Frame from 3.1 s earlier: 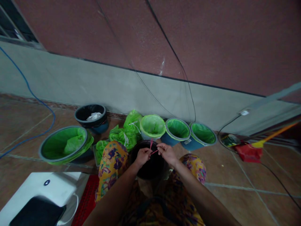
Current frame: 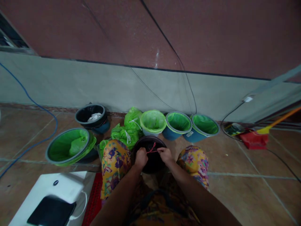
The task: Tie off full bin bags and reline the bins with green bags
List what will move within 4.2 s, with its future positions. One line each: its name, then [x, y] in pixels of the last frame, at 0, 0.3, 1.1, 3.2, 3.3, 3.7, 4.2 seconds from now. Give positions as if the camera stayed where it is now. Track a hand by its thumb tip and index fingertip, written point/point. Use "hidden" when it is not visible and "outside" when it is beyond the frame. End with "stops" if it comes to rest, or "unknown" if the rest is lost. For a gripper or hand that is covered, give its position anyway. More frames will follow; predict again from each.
black bin bag with red drawstring: [152, 159] [152, 157] [151, 156] [116, 120] stops
left hand: [143, 153]/[146, 154] [143, 156]/[142, 143] [148, 169]/[147, 152] [105, 154]/[105, 152] [106, 154]/[105, 153] unknown
right hand: [157, 152]/[155, 151] [160, 151]/[159, 142] [149, 152]/[148, 152] [122, 141]/[120, 140] [121, 143]/[120, 142] [117, 151]/[112, 151] [110, 139]/[110, 139]

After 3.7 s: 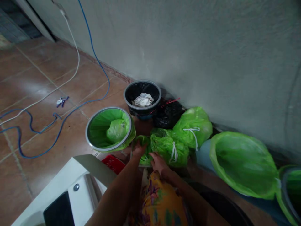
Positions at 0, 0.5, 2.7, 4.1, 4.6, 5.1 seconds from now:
empty green bin bag: [143, 148] [143, 146] hidden outside outside outside
right hand: [153, 161]/[148, 154] [152, 142]/[151, 140] unknown

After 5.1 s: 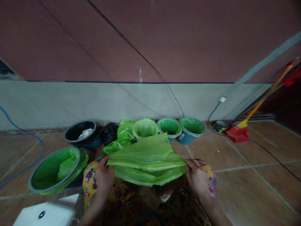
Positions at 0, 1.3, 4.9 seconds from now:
empty green bin bag: [147, 162] [150, 158] [143, 167]
left hand: [111, 161]/[110, 156] [110, 163]/[110, 154] [123, 160]/[125, 160]
right hand: [188, 166]/[181, 160] [194, 171]/[190, 164] [148, 161]/[148, 162]

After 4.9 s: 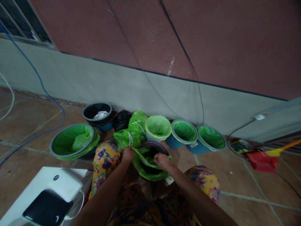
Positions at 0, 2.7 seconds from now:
left hand: [131, 150]/[132, 151] [143, 144]/[143, 146]

